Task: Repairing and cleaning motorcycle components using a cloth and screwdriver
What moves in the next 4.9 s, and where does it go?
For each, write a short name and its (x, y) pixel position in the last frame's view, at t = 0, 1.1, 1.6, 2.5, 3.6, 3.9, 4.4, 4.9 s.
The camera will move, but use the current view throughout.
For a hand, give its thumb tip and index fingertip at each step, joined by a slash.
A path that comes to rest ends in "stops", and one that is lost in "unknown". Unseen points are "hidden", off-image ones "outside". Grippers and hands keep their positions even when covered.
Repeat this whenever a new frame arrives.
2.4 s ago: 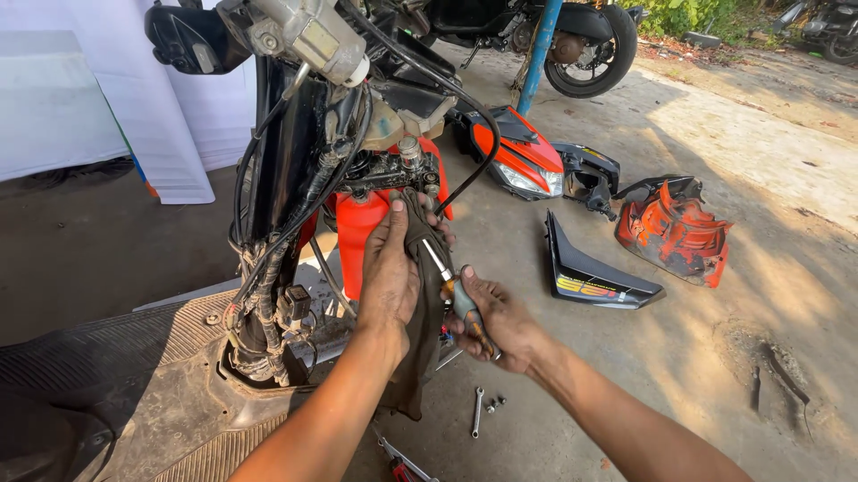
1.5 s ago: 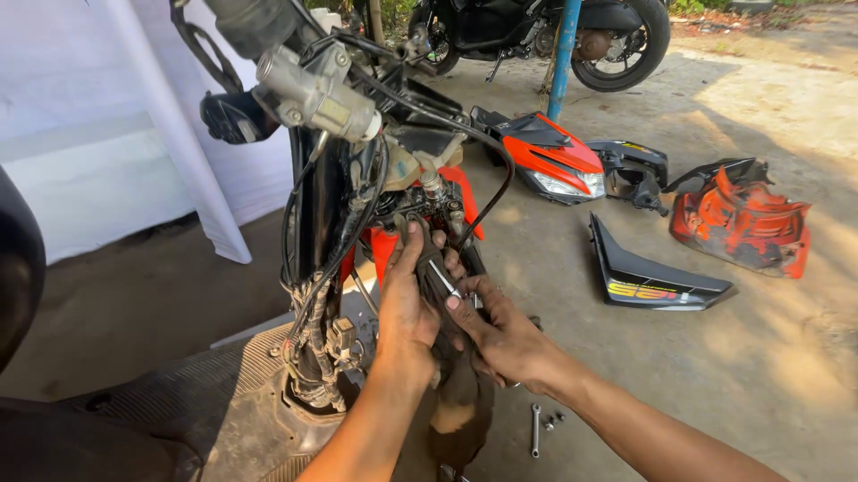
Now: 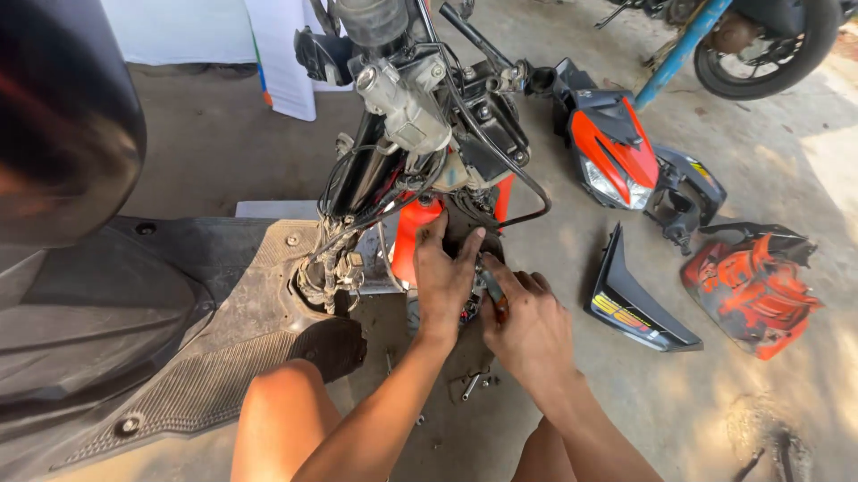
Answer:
dark brown cloth rag: (472, 248) (466, 217) (467, 218) (437, 242) (446, 262) (448, 256) (452, 280) (462, 263)
screwdriver with grey and orange handle: (488, 281) hidden (487, 247) (440, 280) (465, 300) (473, 289) (474, 274) (481, 305)
left hand: (485, 232)/(453, 211) (463, 197)/(462, 199) (451, 194)/(434, 190) (435, 230)/(440, 223) (445, 245)/(450, 242) (442, 235)/(443, 236) (444, 232)/(443, 222) (472, 267)/(459, 250)
right hand: (487, 301)/(484, 260) (509, 257)/(481, 228) (492, 267)/(476, 240) (426, 285)/(438, 241) (459, 305)/(453, 264) (467, 296)/(457, 256) (464, 279)/(460, 253) (479, 339)/(490, 302)

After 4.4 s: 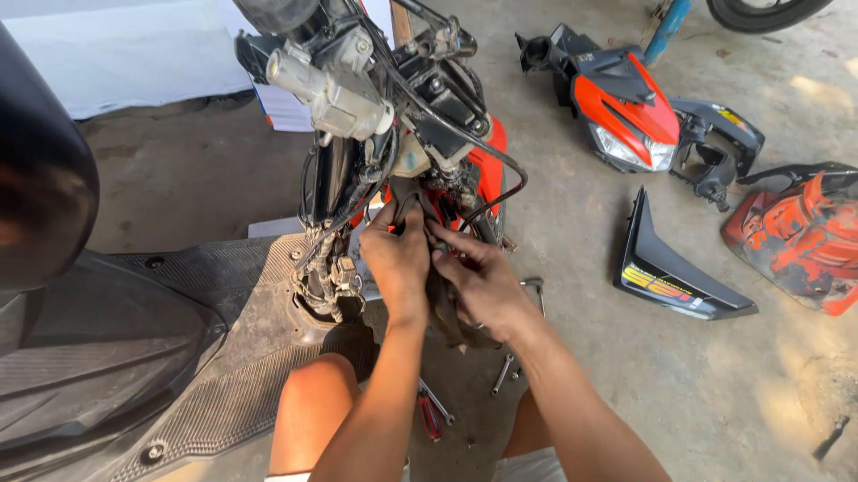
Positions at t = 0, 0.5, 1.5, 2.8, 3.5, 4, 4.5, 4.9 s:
dark brown cloth rag: (432, 261) (436, 241) (424, 208) (433, 231) (408, 222) (410, 216) stops
screwdriver with grey and orange handle: (449, 250) (462, 281) (428, 283) (435, 316) (409, 294) hidden hidden hidden
left hand: (414, 213)/(413, 203) (445, 243)/(432, 229) (427, 221)/(419, 198) (432, 241)/(429, 212) (400, 237)/(402, 227) (388, 247)/(392, 200) (391, 235)/(398, 200) (386, 237)/(398, 203)
right hand: (438, 257)/(432, 231) (464, 318)/(470, 278) (416, 304)/(426, 249) (420, 344)/(438, 281) (405, 321)/(408, 267) (359, 322)/(394, 256) (414, 345)/(436, 295) (433, 360)/(453, 312)

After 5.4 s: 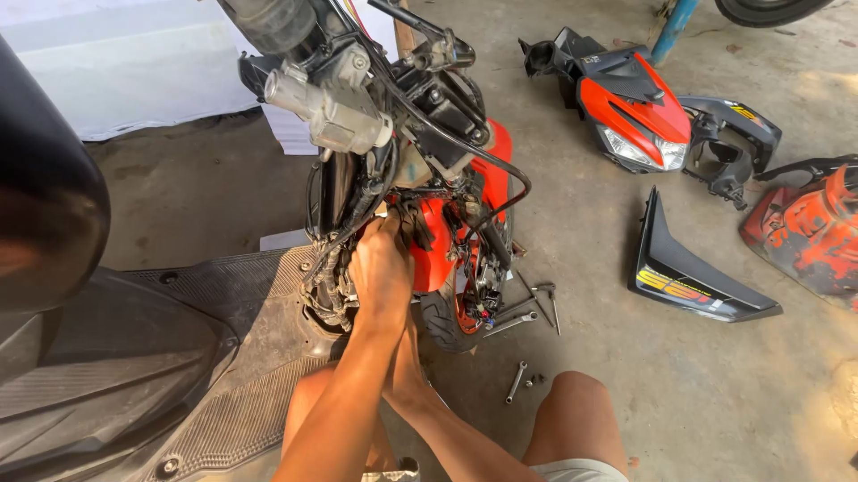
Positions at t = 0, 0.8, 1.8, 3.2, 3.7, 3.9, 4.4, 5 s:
dark brown cloth rag: (414, 225) (400, 225) (426, 254) (445, 282) (416, 274) (413, 272) (408, 229) (423, 233)
screwdriver with grey and orange handle: hidden hidden (439, 309) (477, 284) (473, 299) (452, 291) (445, 297) (437, 303)
left hand: (391, 250)/(400, 216) (381, 242)/(394, 224) (426, 260)/(415, 236) (399, 223)/(396, 221) (386, 228)/(393, 226) (395, 247)/(400, 222) (413, 259)/(422, 230) (439, 242)/(433, 227)
right hand: (460, 377)/(478, 330) (377, 332)/(399, 276) (422, 332)/(427, 289) (487, 306)/(480, 271) (487, 337)/(486, 301) (464, 324)/(461, 285) (395, 327)/(405, 285) (422, 320)/(420, 289)

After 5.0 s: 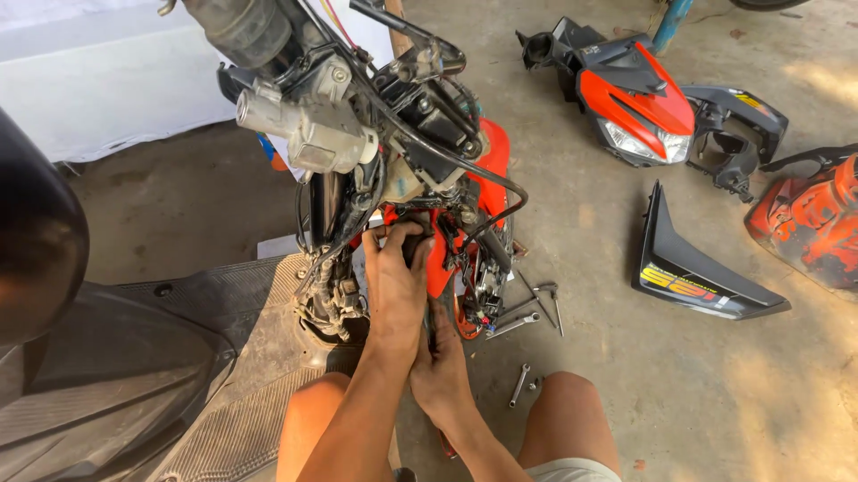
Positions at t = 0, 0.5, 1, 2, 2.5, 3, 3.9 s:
dark brown cloth rag: (413, 238) (411, 242) (394, 244) (370, 249) (410, 268) (420, 236) (397, 273)
screwdriver with grey and orange handle: (429, 311) (430, 318) (436, 286) (408, 322) (430, 366) (426, 326) (423, 324)
left hand: (430, 247)/(422, 232) (419, 249)/(417, 229) (416, 240)/(400, 231) (386, 254)/(387, 244) (424, 292)/(425, 269) (424, 251)/(424, 242) (405, 289)/(389, 256)
right hand: (414, 329)/(411, 296) (415, 339)/(427, 299) (444, 311)/(449, 279) (394, 346)/(408, 292) (416, 376)/(421, 328) (411, 330)/(418, 301) (419, 341)/(419, 296)

